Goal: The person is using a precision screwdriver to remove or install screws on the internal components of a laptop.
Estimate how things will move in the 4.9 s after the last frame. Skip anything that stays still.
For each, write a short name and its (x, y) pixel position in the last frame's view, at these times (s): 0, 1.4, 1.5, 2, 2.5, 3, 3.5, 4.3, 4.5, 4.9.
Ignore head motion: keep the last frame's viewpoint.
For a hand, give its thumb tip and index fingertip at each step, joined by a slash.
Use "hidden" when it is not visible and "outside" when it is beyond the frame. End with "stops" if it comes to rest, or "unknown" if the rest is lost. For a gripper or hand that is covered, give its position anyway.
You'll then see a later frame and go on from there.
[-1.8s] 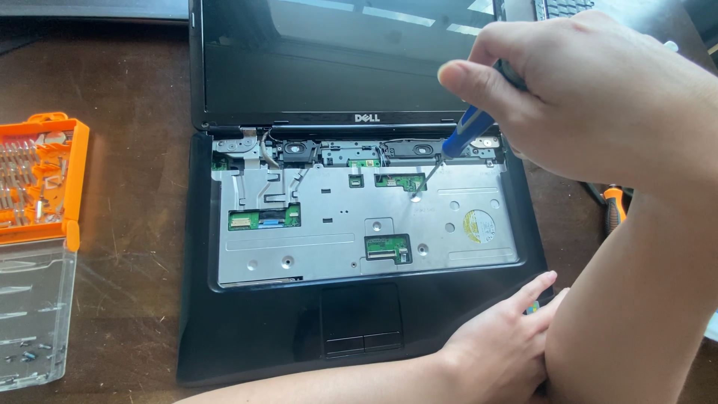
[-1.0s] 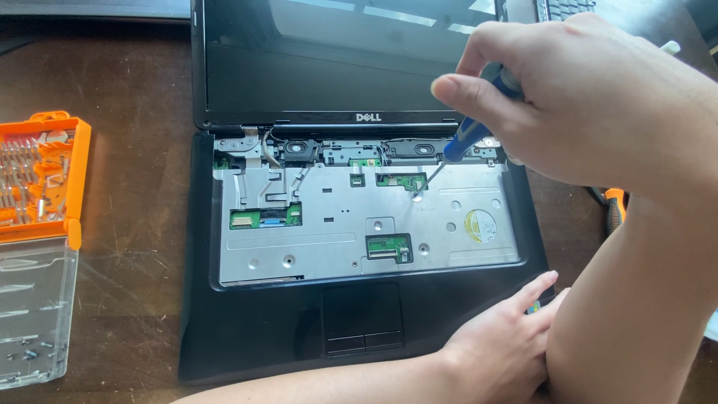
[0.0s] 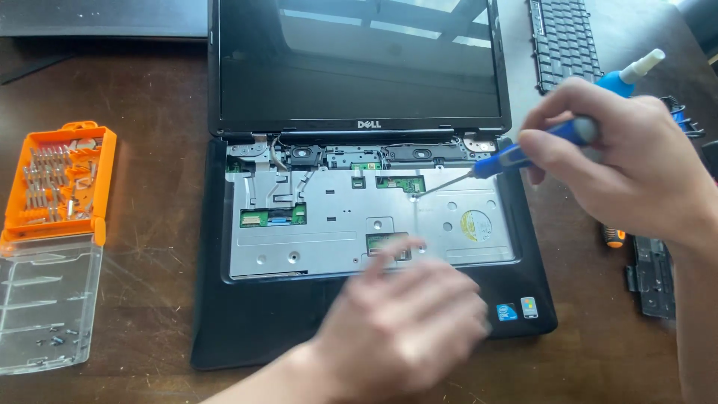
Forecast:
blue precision screwdriver: (510, 158) (551, 214) (513, 185) (364, 111) (573, 120) (572, 121) (570, 119) (569, 118) (565, 108) (543, 87)
left hand: (487, 321)/(474, 311) (81, 323)/(44, 264) (176, 300)/(139, 225) (327, 252)/(301, 174) (337, 255)/(316, 177) stops
right hand: (527, 136)/(534, 137) (532, 153)/(507, 146) (543, 155)/(514, 145) (369, 93)/(380, 63) (597, 98)/(625, 72) (590, 106)/(636, 82) (592, 96)/(643, 76) (582, 96)/(637, 72) (583, 76)/(620, 56) (549, 27)/(580, 38)

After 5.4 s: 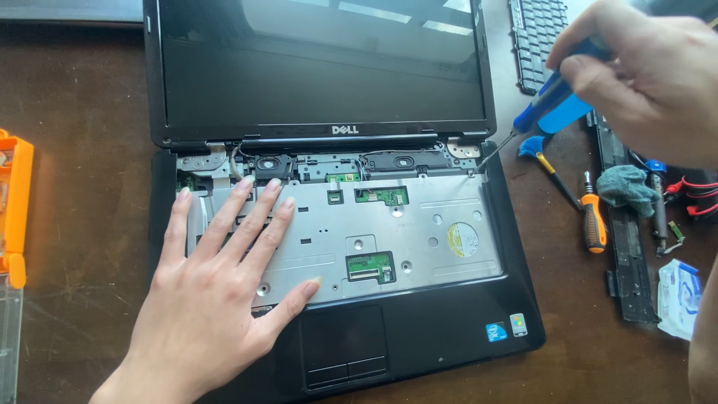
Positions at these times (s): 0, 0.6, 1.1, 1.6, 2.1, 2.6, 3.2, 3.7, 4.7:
blue precision screwdriver: (544, 103) (545, 109) (539, 112) (552, 113) (559, 102) (557, 99) (549, 97) (553, 103) (549, 104)
right hand: (566, 63)/(558, 58) (559, 52)/(566, 63) (554, 77)/(564, 52) (593, 43)/(597, 40) (664, 44)/(575, 54) (652, 31)/(572, 64) (634, 23)/(576, 28) (693, 23)/(582, 44) (662, 17)/(563, 69)

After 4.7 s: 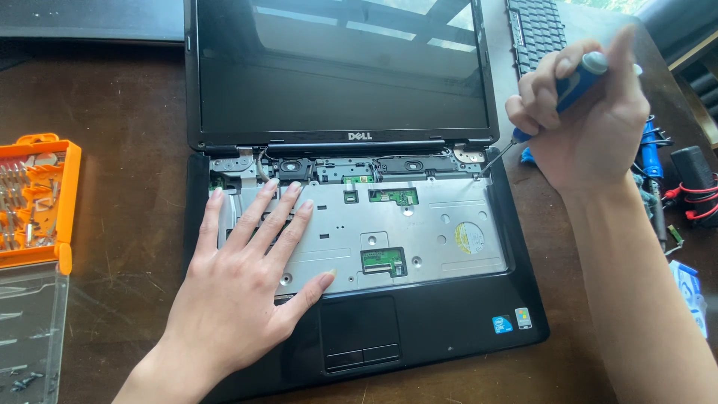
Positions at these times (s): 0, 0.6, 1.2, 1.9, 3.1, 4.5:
blue precision screwdriver: (545, 109) (547, 109) (545, 106) (546, 105) (552, 114) (567, 121)
right hand: (636, 36)/(556, 79) (637, 50)/(564, 58) (620, 50)/(571, 57) (620, 37)/(556, 62) (634, 60)/(581, 74) (694, 56)/(587, 92)

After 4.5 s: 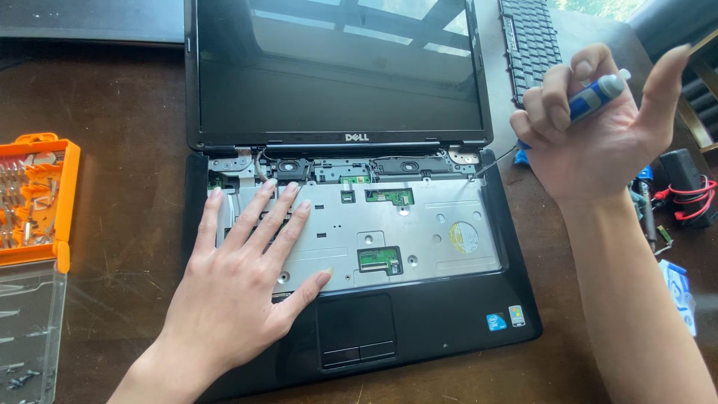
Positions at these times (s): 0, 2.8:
left hand: (329, 279)/(308, 201) (34, 388)/outside

